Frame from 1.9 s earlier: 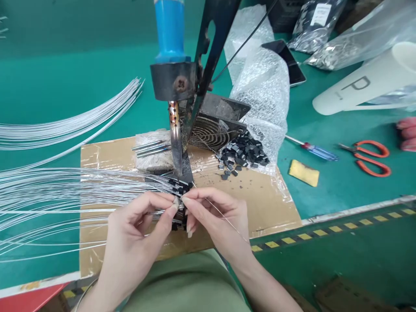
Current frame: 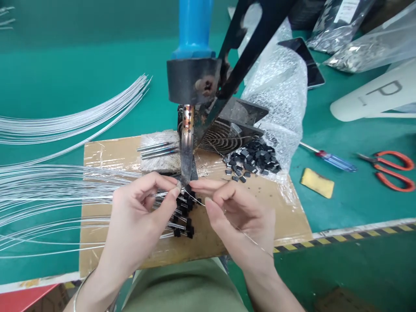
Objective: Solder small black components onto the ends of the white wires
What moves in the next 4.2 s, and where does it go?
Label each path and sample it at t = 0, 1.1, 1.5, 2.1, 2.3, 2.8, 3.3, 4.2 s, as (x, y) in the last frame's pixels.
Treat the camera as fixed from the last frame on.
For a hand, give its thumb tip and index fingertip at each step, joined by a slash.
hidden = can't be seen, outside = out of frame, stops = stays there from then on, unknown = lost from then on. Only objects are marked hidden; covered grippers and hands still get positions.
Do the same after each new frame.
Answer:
white wire lead: (91, 198) (88, 196) (85, 197) (84, 197) (83, 197) (83, 197) (81, 199) (80, 199)

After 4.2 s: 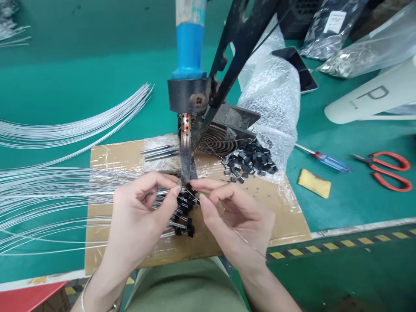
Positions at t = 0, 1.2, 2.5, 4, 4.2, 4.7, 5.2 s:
right hand: (200, 199)/(207, 213) (199, 200)/(203, 212) (198, 199)/(200, 210) stops

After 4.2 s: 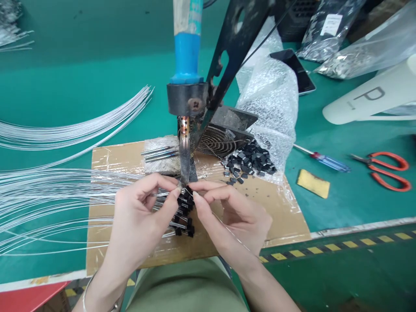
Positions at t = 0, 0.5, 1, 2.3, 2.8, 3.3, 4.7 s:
thin silver solder wire: (222, 224) (222, 223) (222, 224) hidden hidden (362, 263) (238, 237)
white wire lead: hidden hidden hidden hidden hidden (86, 119) (94, 234)

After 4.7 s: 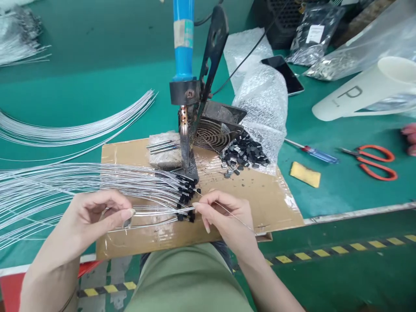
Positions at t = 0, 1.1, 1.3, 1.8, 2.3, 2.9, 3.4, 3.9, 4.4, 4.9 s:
thin silver solder wire: (233, 215) (223, 217) (229, 203) (226, 211) (225, 209) stops
white wire lead: (107, 211) (105, 204) (104, 205) (107, 199) (107, 198) (107, 200) stops
left hand: (131, 211)/(128, 219) (183, 207)/(185, 215) (182, 206)/(182, 214) (183, 203)/(183, 210) (182, 206)/(183, 214) (181, 203)/(184, 211) (182, 199)/(183, 207) (182, 201)/(185, 207) stops
right hand: (191, 203)/(198, 213) (192, 205)/(193, 215) (211, 191)/(202, 202) (193, 205)/(189, 203) (194, 205)/(192, 208) (195, 201)/(191, 205) (197, 199)/(189, 198) (193, 201)/(192, 203) (194, 201)/(193, 206) (196, 200)/(192, 204)

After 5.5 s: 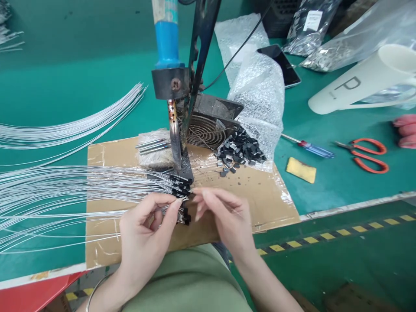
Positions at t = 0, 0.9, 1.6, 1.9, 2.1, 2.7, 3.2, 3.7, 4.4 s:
thin silver solder wire: (229, 210) (240, 206) (226, 213) (230, 220) (223, 209) (219, 208) (216, 199) stops
white wire lead: (91, 214) (91, 213) (94, 206) (95, 204) (96, 202) (95, 189) (94, 184) stops
small black component: hidden (206, 195) (181, 201) (180, 199) (179, 193) (177, 178) (175, 174) stops
left hand: (176, 202)/(177, 206) (173, 201)/(174, 207) (180, 207)/(181, 213) (179, 204)/(181, 208) (179, 198)/(179, 202) (174, 183)/(174, 185) (172, 178)/(174, 179) stops
right hand: (202, 192)/(195, 192) (206, 192)/(205, 191) (189, 200)/(184, 201) (204, 194)/(186, 188) (216, 193)/(199, 177) (196, 193)/(204, 202) (196, 184)/(203, 196) stops

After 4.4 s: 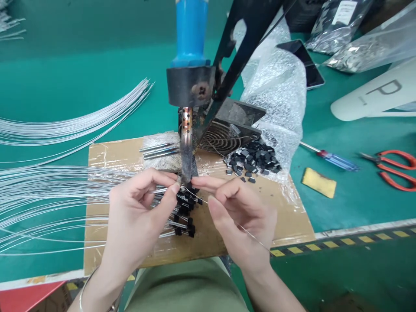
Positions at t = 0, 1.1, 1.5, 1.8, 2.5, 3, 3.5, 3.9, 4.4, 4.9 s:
thin silver solder wire: (229, 218) (228, 222) (228, 222) (228, 222) (229, 226) (227, 227) (226, 228) stops
white wire lead: (90, 196) (88, 197) (87, 198) (86, 198) (84, 200) stops
right hand: (205, 198)/(214, 213) (203, 199)/(213, 213) (203, 198)/(213, 213) (201, 198)/(211, 211) (201, 202)/(208, 215) (199, 202)/(207, 214) (199, 202)/(204, 213) (198, 201)/(202, 213) (198, 201)/(201, 211) (197, 203)/(201, 215)

